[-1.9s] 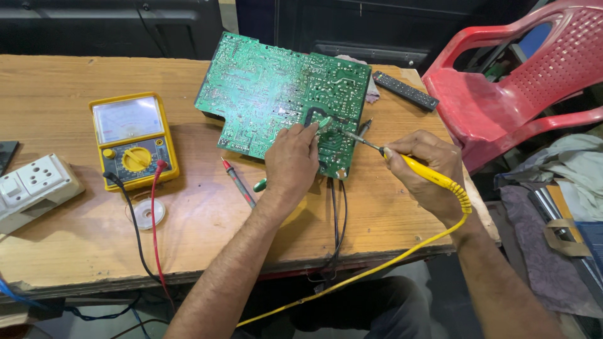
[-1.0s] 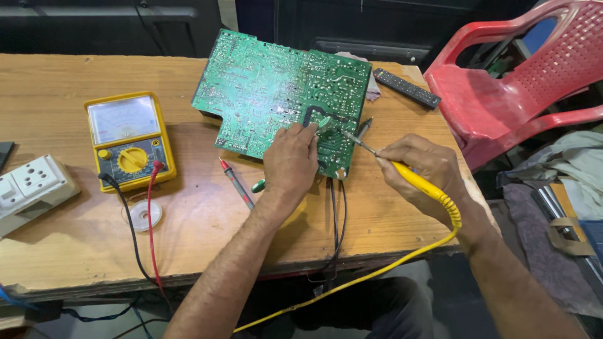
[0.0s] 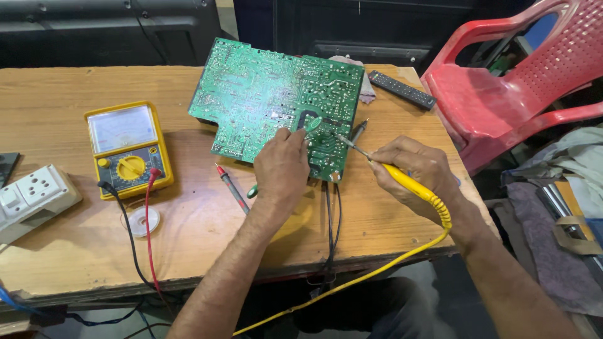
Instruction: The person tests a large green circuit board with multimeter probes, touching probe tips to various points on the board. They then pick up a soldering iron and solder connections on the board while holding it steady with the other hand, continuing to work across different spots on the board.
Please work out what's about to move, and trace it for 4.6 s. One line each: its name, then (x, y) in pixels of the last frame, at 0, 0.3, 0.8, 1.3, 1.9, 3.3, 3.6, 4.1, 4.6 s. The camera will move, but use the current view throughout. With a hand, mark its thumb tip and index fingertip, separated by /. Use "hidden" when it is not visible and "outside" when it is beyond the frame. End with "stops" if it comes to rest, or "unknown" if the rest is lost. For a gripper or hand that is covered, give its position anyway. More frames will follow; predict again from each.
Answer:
yellow soldering iron: (398, 175) (398, 176) (399, 176) (435, 164) (409, 166) (394, 172) (396, 165) (402, 153) (402, 155)
left hand: (304, 143)/(302, 134) (309, 144)/(306, 135) (309, 145)/(311, 130) (309, 155)/(316, 137) (304, 150)/(309, 138) (301, 149)/(303, 125) stops
right hand: (374, 166)/(375, 160) (375, 168)/(374, 161) (376, 168)/(375, 160) (418, 147)/(415, 145) (389, 155)/(388, 150) (369, 165)/(368, 156) (372, 158)/(373, 152) (378, 147)/(378, 143) (378, 149)/(379, 146)

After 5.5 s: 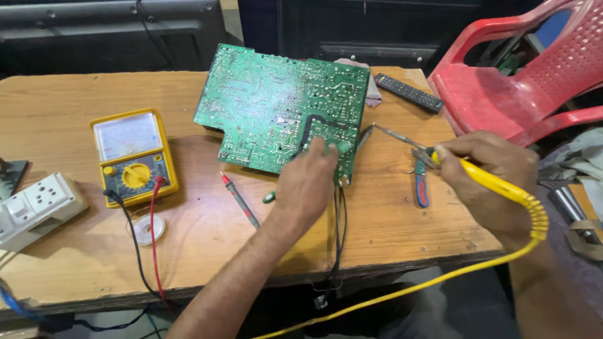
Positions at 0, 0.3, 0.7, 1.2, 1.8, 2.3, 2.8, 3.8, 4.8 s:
yellow soldering iron: (464, 169) (422, 171) (408, 167) (397, 177) (387, 186) (388, 185) (466, 178) (407, 196) (393, 213)
green toothbrush: (307, 171) (307, 176) (277, 157) (280, 161) (282, 163) (294, 166) (299, 160) (263, 154) (263, 156)
left hand: (319, 167)/(328, 150) (323, 168)/(331, 156) (297, 142)/(297, 128) (300, 147)/(299, 132) (302, 151)/(301, 134) (308, 160)/(311, 134) (317, 163)/(325, 141) (286, 139)/(282, 124) (288, 142)/(285, 126)
right hand: (431, 153)/(430, 147) (401, 164)/(400, 155) (387, 161)/(388, 152) (375, 173)/(377, 162) (370, 182)/(372, 170) (370, 182)/(372, 171) (440, 165)/(443, 159) (389, 192)/(390, 177) (383, 215)/(373, 193)

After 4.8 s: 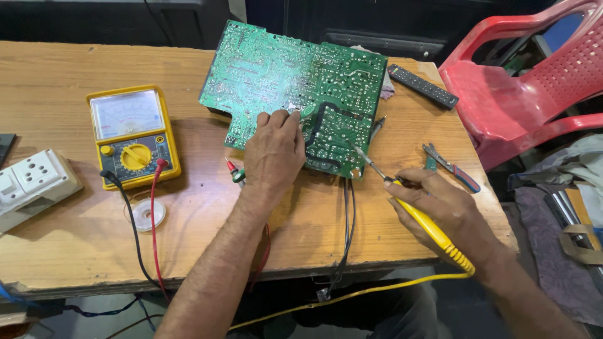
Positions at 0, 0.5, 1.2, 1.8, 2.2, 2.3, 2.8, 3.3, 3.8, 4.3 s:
yellow soldering iron: (410, 209) (414, 205) (424, 193) (428, 189) (433, 188) (433, 187) (438, 189) (433, 192) (417, 198) (416, 198)
green toothbrush: (272, 143) (272, 143) (275, 143) (286, 141) (290, 125) (290, 127) (297, 137) (304, 138) stops
left hand: (300, 129)/(297, 113) (298, 130)/(296, 117) (302, 131)/(298, 121) (311, 129)/(307, 122) (315, 112)/(308, 111) (315, 113)/(309, 110) (322, 124)/(321, 113) (329, 126)/(327, 120) stops
right hand: (398, 210)/(390, 187) (398, 204)/(395, 183) (407, 194)/(403, 174) (411, 183)/(412, 166) (417, 178)/(421, 168) (419, 178)/(422, 168) (425, 176)/(425, 168) (420, 178)/(416, 168) (402, 183)/(404, 171) (402, 185)/(404, 172)

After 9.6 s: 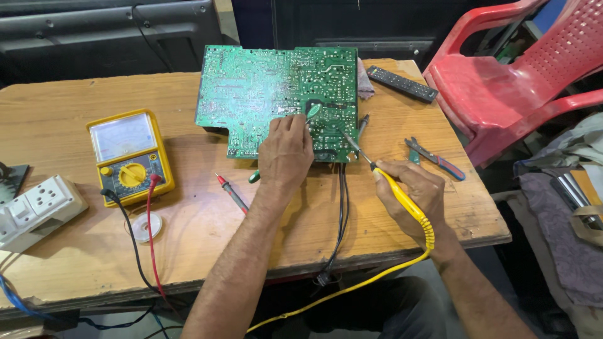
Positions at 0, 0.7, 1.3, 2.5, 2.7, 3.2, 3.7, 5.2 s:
yellow soldering iron: (394, 187) (393, 187) (392, 186) (394, 185) (426, 184) (442, 189) (405, 185) (400, 183)
green toothbrush: (285, 144) (284, 145) (285, 144) (300, 144) (300, 149) (299, 153) (278, 138) (276, 127)
left hand: (306, 128)/(303, 123) (305, 130)/(301, 124) (306, 131)/(302, 120) (319, 133)/(319, 117) (319, 140)/(321, 128) (318, 153)/(324, 135) (304, 123)/(299, 117) (298, 112)/(294, 104)
right hand: (378, 176)/(380, 162) (378, 176)/(379, 163) (377, 176)/(379, 162) (379, 174)/(381, 160) (411, 170)/(411, 158) (422, 171)/(420, 159) (390, 178)/(389, 162) (386, 180)/(385, 163)

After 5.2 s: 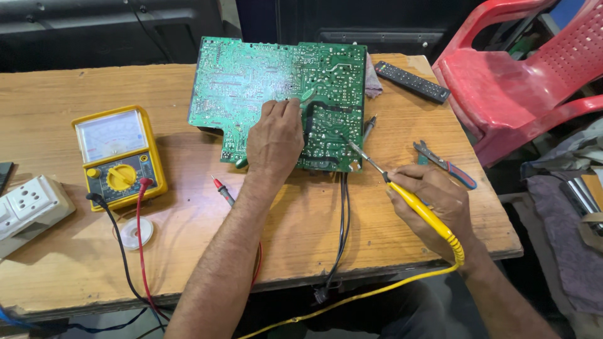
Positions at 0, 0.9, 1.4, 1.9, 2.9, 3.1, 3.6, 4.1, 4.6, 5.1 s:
yellow soldering iron: (408, 198) (413, 195) (412, 194) (412, 195) (414, 193) (423, 184) (424, 182) (424, 181) (425, 181) (428, 176)
right hand: (392, 193)/(392, 175) (395, 193)/(392, 173) (396, 194)/(391, 174) (396, 194)/(393, 174) (398, 190)/(394, 171) (407, 185)/(401, 166) (409, 184)/(401, 163) (409, 184)/(402, 163) (410, 185)/(402, 164) (414, 180)/(405, 159)

